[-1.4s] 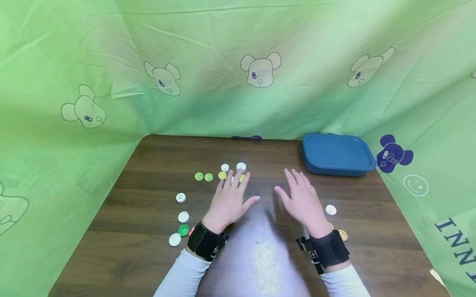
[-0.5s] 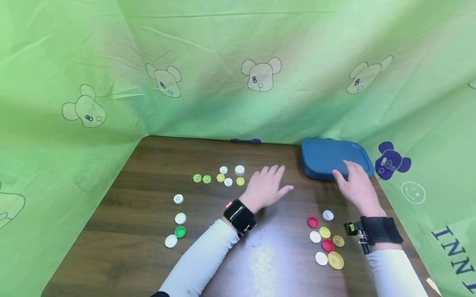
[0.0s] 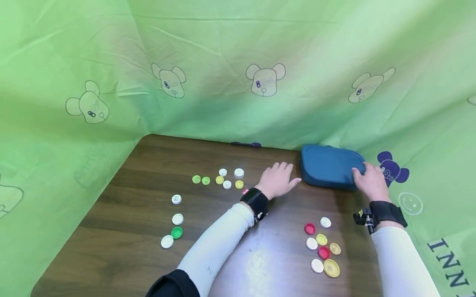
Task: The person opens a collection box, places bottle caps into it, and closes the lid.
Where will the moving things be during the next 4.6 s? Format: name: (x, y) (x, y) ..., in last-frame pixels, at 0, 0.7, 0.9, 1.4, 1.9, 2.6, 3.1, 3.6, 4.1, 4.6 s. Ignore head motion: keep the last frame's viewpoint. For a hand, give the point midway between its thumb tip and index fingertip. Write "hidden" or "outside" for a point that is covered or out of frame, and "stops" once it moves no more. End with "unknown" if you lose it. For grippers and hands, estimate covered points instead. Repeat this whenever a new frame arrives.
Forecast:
blue plastic box: (332, 172) (331, 174) (327, 176) (317, 180) (309, 185) (296, 191) (287, 201) (274, 207) (262, 216) (254, 226)
blue plastic lid: (334, 165) (332, 165) (328, 168) (317, 172) (309, 176) (296, 184) (287, 193) (275, 201) (262, 210) (254, 221)
left hand: (298, 173) (299, 167) (300, 168) (297, 169) (287, 174) (272, 183) (263, 195) (247, 203) (231, 211) (219, 221)
right hand: (366, 165) (362, 168) (358, 170) (347, 174) (338, 179) (324, 186) (315, 194) (303, 204) (291, 216) (283, 231)

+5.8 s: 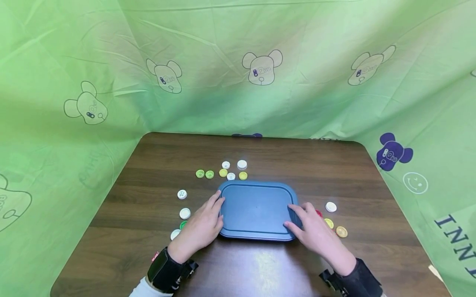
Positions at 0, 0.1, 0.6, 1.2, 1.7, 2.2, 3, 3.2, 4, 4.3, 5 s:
blue plastic lid: (258, 210) (258, 210) (257, 210) (258, 210) (257, 209) (255, 209) (256, 208) (258, 207) (273, 178) (301, 155) (319, 155)
left hand: (222, 209) (222, 205) (215, 216) (215, 217) (215, 217) (218, 189) (225, 186) (225, 184) (231, 174) (234, 178) (223, 191)
right hand: (290, 216) (292, 211) (289, 191) (291, 190) (291, 190) (269, 230) (264, 237) (266, 233) (310, 183) (334, 157) (344, 154)

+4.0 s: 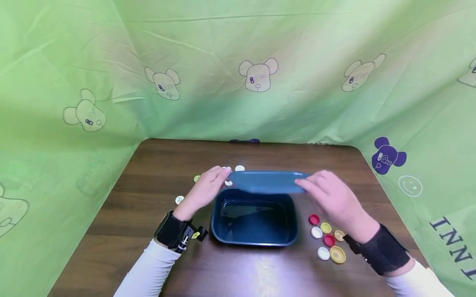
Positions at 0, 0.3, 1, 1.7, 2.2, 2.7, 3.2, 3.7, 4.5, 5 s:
blue plastic lid: (270, 181) (297, 159) (315, 158) (314, 166) (314, 168) stops
left hand: (229, 178) (232, 182) (221, 195) stops
right hand: (306, 186) (329, 161) (339, 157) (337, 163) (340, 164) (341, 166) (341, 168) (335, 185) (326, 211) (326, 213)

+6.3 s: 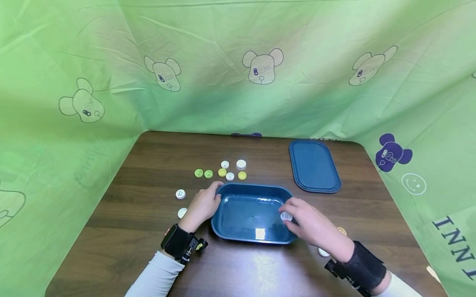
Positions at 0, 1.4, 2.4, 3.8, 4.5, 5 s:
white bottle cap: (286, 216) (277, 229) stops
red bottle cap: hidden hidden (316, 214) (313, 213) (298, 209) (286, 210)
right hand: (283, 222) (291, 220) (314, 218) (312, 217) (296, 214) (283, 215)

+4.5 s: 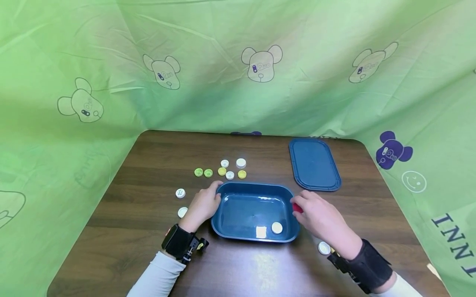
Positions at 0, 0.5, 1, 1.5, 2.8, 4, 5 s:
red bottle cap: (297, 208) (285, 209) (278, 215) stops
white bottle cap: hidden hidden hidden hidden (317, 227) (317, 228) (314, 211)
right hand: (295, 213) (283, 214) (283, 212) (298, 207) (316, 228) (316, 235) (311, 217)

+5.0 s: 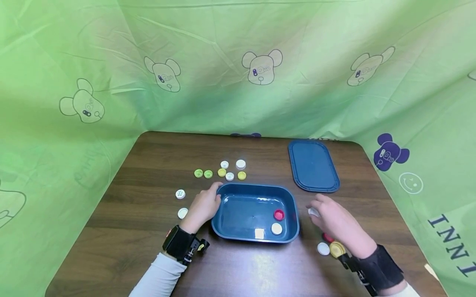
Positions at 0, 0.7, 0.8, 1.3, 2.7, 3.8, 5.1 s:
white bottle cap: (313, 212) (286, 200) (284, 201) (275, 205) stops
yellow bottle cap: hidden hidden hidden hidden (327, 222) (318, 209) (265, 226)
right hand: (311, 217) (282, 205) (281, 205) (289, 204) (326, 228) (317, 215) (264, 230)

